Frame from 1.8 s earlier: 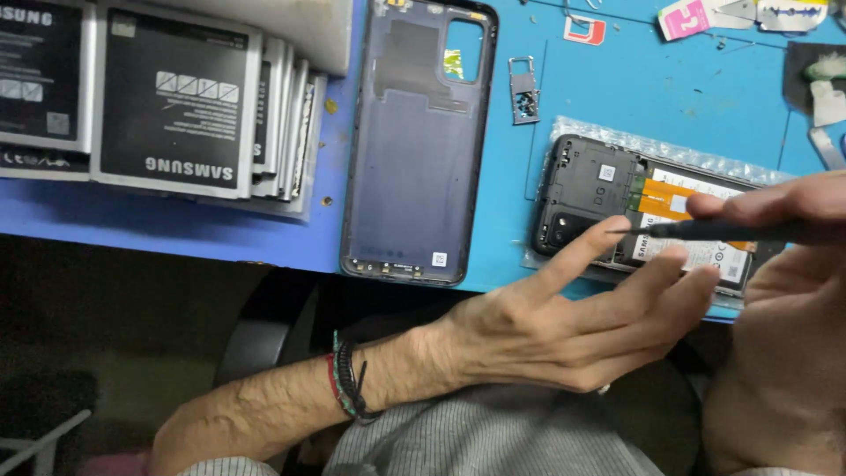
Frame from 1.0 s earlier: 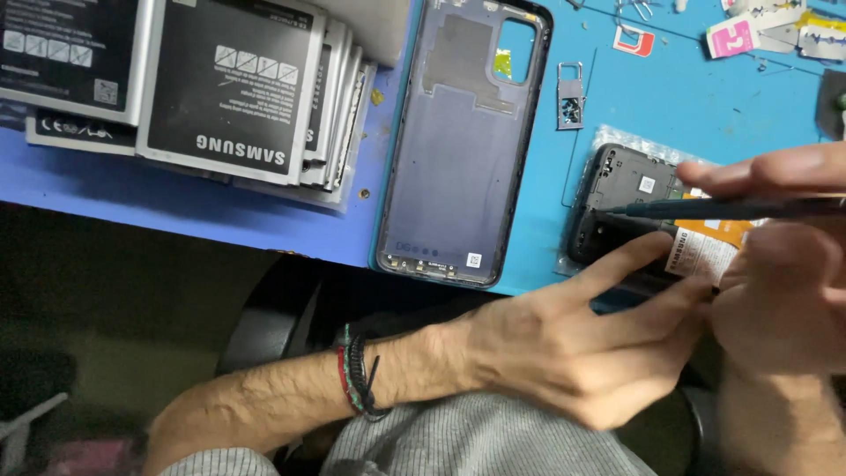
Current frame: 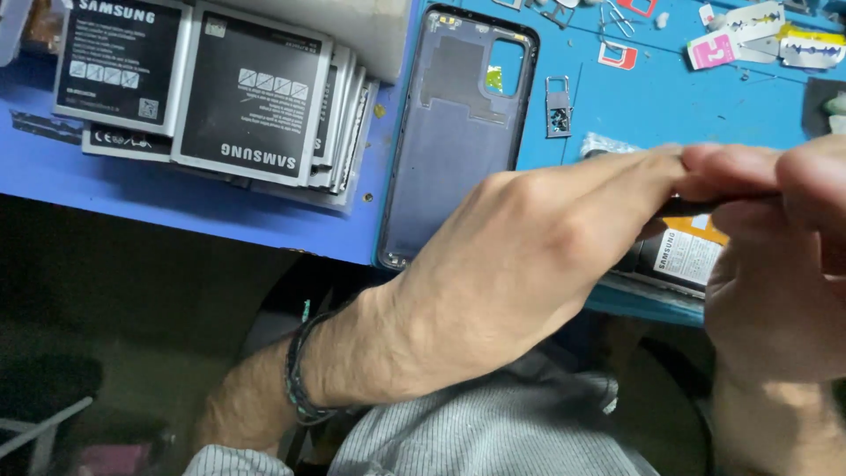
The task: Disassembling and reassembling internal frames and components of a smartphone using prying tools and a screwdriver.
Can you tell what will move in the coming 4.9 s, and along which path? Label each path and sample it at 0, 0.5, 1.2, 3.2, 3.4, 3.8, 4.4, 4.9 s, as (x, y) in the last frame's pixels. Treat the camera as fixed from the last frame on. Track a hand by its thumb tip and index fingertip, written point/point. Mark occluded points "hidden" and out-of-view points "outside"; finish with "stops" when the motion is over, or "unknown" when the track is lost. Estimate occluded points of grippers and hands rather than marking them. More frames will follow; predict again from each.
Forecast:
gray metal precision screwdriver: (707, 204) (705, 192) (686, 202) (757, 167) (751, 166) stops
brown-handled screwdriver with gold collar: hidden hidden hidden hidden hidden outside (695, 251) (692, 233)
bent wire clip: hidden hidden hidden hidden hidden (814, 241) (614, 224) (621, 235)
left hand: (628, 219)/(700, 167) (618, 205)/(635, 190) (527, 303)/(574, 247) (556, 365)/(591, 245) (547, 371)/(596, 254) (563, 363)/(597, 256) (563, 358)/(589, 246) (565, 310)/(576, 239)
right hand: (746, 200)/(779, 164) (773, 220)/(785, 127) (779, 193)/(755, 100) (769, 192)/(790, 158) (844, 188)/(841, 181) outside (711, 266)/(724, 231) (705, 253)/(718, 218)

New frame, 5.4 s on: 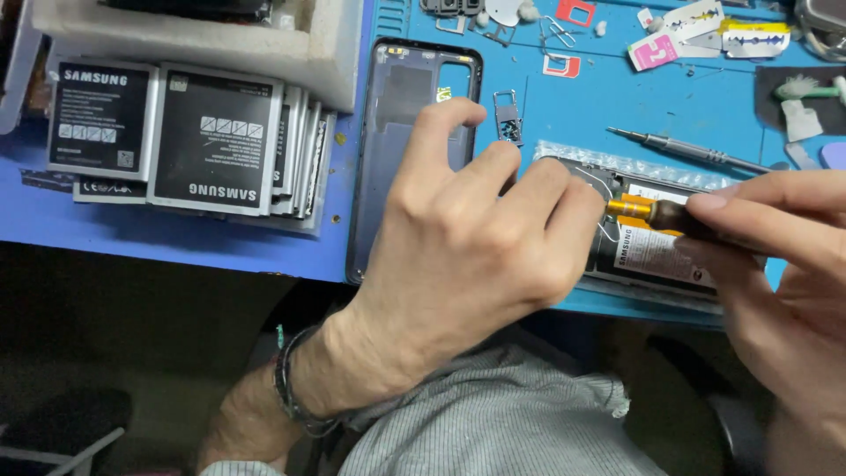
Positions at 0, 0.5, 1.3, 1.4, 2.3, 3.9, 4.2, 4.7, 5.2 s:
brown-handled screwdriver with gold collar: (677, 217) (765, 199) outside outside outside outside outside stops
bent wire clip: (607, 229) hidden hidden hidden outside hidden hidden hidden hidden
left hand: (530, 159)/(534, 213) (471, 117)/(493, 164) unknown
right hand: (692, 227)/(712, 197) (751, 225)/(778, 181) (820, 237)/(845, 201) (815, 234)/outside outside outside outside outside unknown

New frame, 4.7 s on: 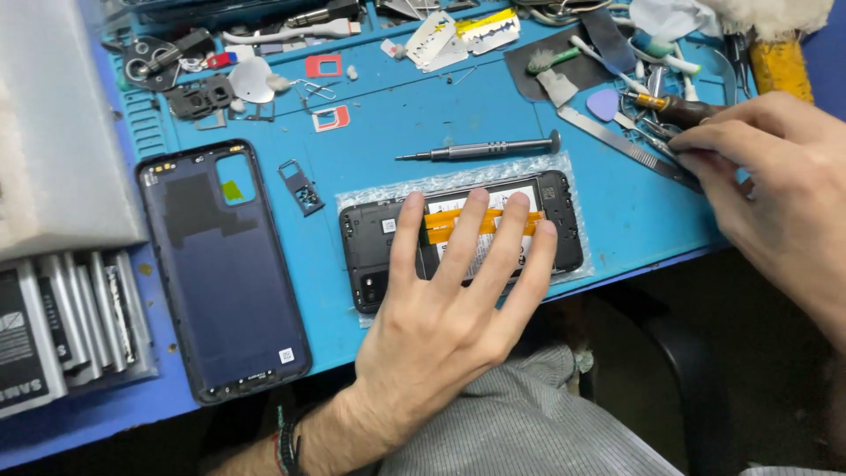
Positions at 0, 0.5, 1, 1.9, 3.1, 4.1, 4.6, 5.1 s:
thin metal prying tool: hidden hidden (679, 254) (646, 271) (629, 335) (637, 276) (600, 330) (608, 326)
left hand: (521, 253)/(543, 222) (513, 248)/(528, 225) (539, 269)/(542, 263) (533, 282)/(522, 298) (530, 289)/(522, 294) (531, 287)/(517, 298) (544, 295)/(528, 296) (537, 289)/(538, 280)

